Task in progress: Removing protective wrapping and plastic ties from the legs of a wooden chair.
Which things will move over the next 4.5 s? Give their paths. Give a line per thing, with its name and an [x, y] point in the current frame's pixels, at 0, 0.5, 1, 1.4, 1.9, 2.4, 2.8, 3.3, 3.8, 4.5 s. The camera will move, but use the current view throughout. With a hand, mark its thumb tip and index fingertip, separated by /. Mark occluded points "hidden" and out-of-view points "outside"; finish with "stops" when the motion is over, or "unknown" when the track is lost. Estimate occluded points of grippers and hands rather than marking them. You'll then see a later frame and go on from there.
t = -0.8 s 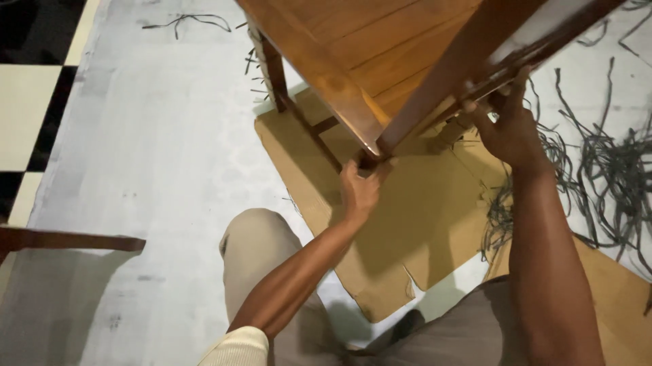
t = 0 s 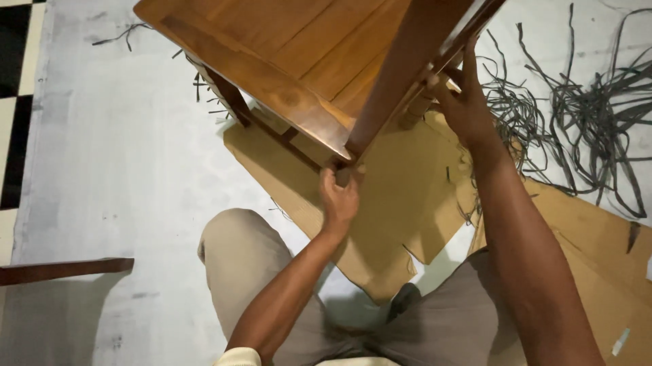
wooden chair: [316, 56] [324, 76] [338, 75] [335, 73] [348, 68] [337, 65] [324, 71] [303, 74] [303, 81] [303, 81]
large flat cardboard sheet: [372, 193] [372, 193] [372, 193] [372, 193] [372, 193] [372, 193] [372, 193] [372, 193] [387, 174] [394, 169]
left hand: [360, 168]/[346, 160] [381, 179]/[378, 171] [386, 185]/[373, 198] [261, 128]/[279, 119] [267, 126]/[291, 112] [261, 120]/[274, 103] [277, 118]/[284, 104] [390, 182]/[372, 161] [415, 251]/[410, 235] [441, 283]/[436, 247]
right hand: [427, 81]/[469, 36] [428, 72]/[424, 63] [445, 97]/[440, 90] [439, 108]/[435, 102] [436, 105]/[431, 95] [439, 109]/[433, 97] [430, 101]/[424, 89] [425, 126]/[418, 116] [410, 231]/[416, 219] [442, 261]/[445, 259]

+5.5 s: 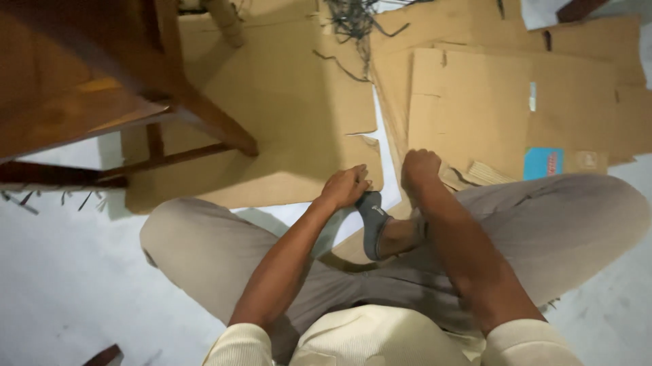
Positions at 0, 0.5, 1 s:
large flat cardboard sheet: [265, 112] [251, 126] [251, 126]
folded cardboard strip: [450, 179] [367, 166] [355, 174]
left hand: [369, 183]/[364, 165] [345, 190]/[339, 173] [344, 202]/[335, 184]
right hand: [411, 173]/[413, 162] [379, 158]/[385, 144] [373, 173]/[400, 163]

